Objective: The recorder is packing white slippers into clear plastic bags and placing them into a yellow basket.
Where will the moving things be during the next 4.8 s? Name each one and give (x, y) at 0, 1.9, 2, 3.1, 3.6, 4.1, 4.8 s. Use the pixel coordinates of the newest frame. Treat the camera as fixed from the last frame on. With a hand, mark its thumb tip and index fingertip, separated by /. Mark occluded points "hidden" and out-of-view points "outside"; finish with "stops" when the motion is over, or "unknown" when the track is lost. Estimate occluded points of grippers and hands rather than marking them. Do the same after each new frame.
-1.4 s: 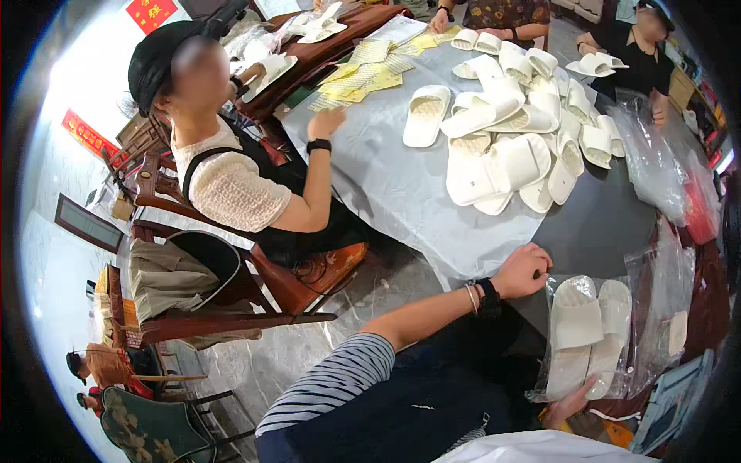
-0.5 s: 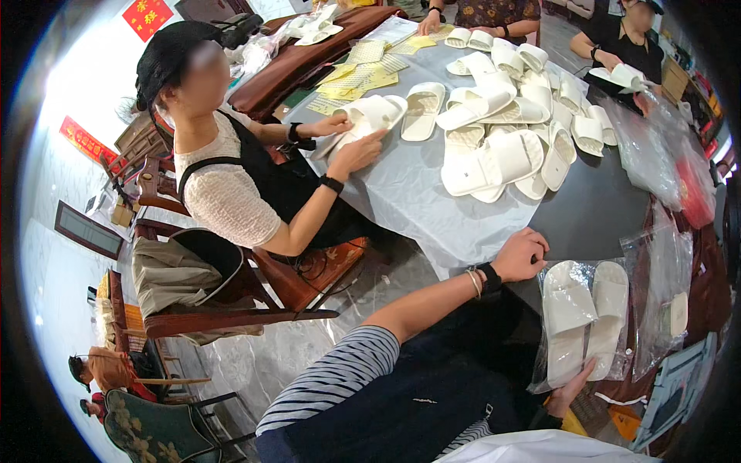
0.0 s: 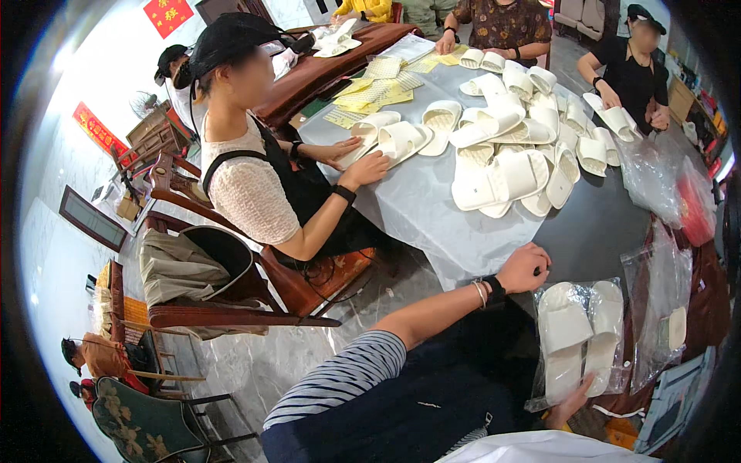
bagged pair of white slippers: (580, 339) (502, 430) (507, 439) (535, 453) (535, 453) (535, 453) hidden
clear plastic bag: hidden hidden hidden (644, 278) (624, 293) (598, 323) (576, 327)
small cream-lidded container: (676, 328) (676, 328) (676, 328) (676, 328) (662, 321) (667, 304) (667, 304)
left hand: (545, 274)/(538, 274) (533, 256)/(526, 247) (538, 262)/(533, 254) (541, 275)/(542, 263) (577, 322)/(589, 300) (554, 328)/(577, 303) (545, 313)/(557, 290)
right hand: (592, 372)/(580, 372) (489, 460)/(476, 459) outside (628, 340)/(627, 328) (647, 341)/(660, 316) (583, 343)/(598, 303) (514, 167)/(535, 145)

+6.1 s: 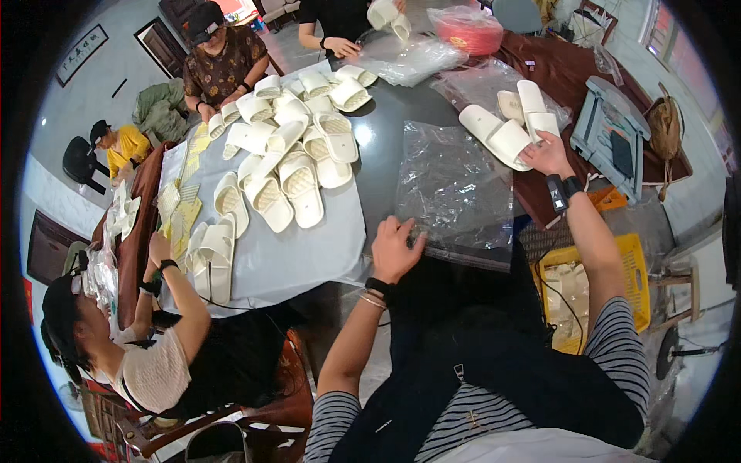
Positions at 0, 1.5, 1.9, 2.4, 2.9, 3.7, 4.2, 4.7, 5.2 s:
clear plastic bag: (455, 191) (438, 183) (438, 187) (429, 182) (440, 192) (444, 193) (446, 190) (447, 207) (438, 191)
pair of white slippers: (515, 127) (507, 232) (481, 214) (461, 200) (444, 193) (446, 173) (437, 173) (442, 184) (442, 187)
left hand: (421, 235)/(411, 221) (447, 231)/(468, 194) (456, 240)/(479, 196) (449, 231)/(467, 181) (458, 259)/(494, 216) (444, 272)/(478, 241) (442, 271)/(468, 255) (404, 287)/(415, 270) (417, 261)/(416, 261)
right hand: (535, 127)/(524, 126) (556, 238)/(527, 223) (525, 225)/(503, 207) (501, 233)/(478, 206) (484, 217)/(467, 201) (469, 187)/(454, 186) (448, 201)/(439, 195) (553, 237)/(539, 222) (515, 202)/(512, 202)

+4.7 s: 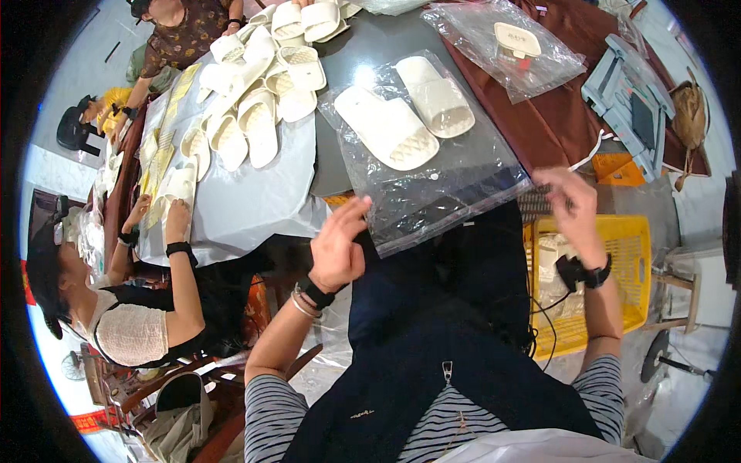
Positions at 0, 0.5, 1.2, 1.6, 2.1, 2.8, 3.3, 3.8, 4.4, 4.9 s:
clear plastic bag: (419, 145) (409, 125) (411, 144) (417, 173) (456, 177) (624, 261) (593, 284) (577, 261) stops
pair of white slippers: (409, 113) (407, 116) (405, 140) (413, 172) (461, 178) (624, 261) (594, 283) (579, 260) stops
dark smartphone: (643, 119) (643, 119) (643, 119) (643, 119) (643, 119) (643, 119) (643, 119) (643, 119) (633, 106) (594, 81)
left hand: (355, 236)/(367, 216) (376, 205)/(376, 206) (364, 201)/(368, 215) (435, 243)/(439, 245) (459, 258)/(458, 255) (419, 144)/(411, 127) (410, 147)/(403, 129) (413, 147)/(408, 129) (431, 150)/(422, 132) (436, 144)/(423, 122)
right hand: (551, 197)/(533, 174) (506, 147)/(503, 148) (471, 197)/(463, 202) (471, 170)/(456, 170) (533, 183)/(524, 176) (639, 305)/(635, 307) (594, 305)/(585, 316) (578, 286)/(576, 285) (630, 114)/(639, 110) (593, 105)/(608, 88)

